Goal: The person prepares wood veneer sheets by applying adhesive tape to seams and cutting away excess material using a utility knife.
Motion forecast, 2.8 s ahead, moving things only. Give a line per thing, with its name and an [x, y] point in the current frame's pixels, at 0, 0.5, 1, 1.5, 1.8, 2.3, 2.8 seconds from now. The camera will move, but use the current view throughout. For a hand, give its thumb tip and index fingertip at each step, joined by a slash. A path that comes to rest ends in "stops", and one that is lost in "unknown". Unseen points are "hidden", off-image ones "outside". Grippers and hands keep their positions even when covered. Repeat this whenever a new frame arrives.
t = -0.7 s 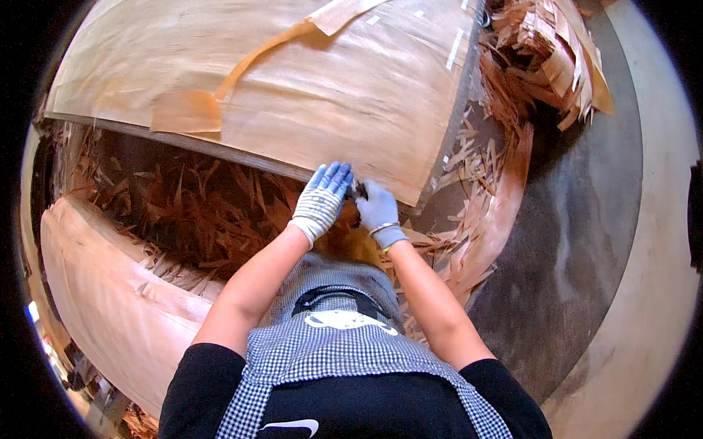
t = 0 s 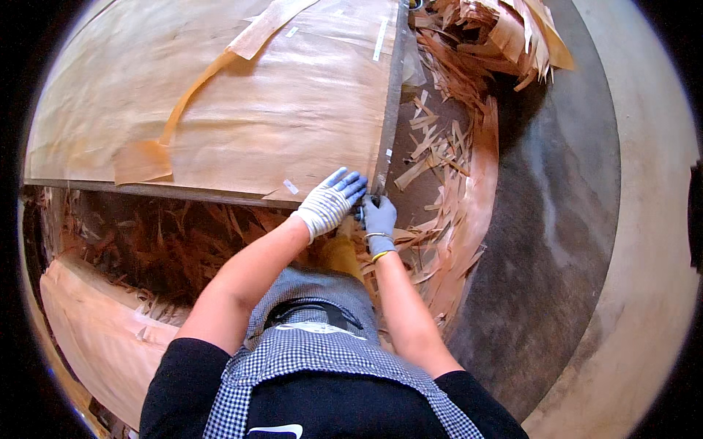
utility knife: [368, 200] [363, 190] [387, 205] [376, 187] [422, 231] [437, 276] [499, 230]
narrow wood veneer strip: hidden hidden hidden [342, 182] [396, 212] hidden hidden
left hand: [349, 204]/[362, 189] [319, 195]/[329, 172] [312, 201]/[324, 177] [315, 183]/[317, 175] [319, 182]/[320, 173] [371, 143]/[377, 119] [419, 133]/[416, 124]
right hand: [365, 196]/[366, 204] [356, 193]/[359, 195] [375, 201]/[373, 205] [367, 183]/[367, 185] [425, 222]/[423, 224] [435, 275]/[432, 278] [493, 228]/[490, 229]

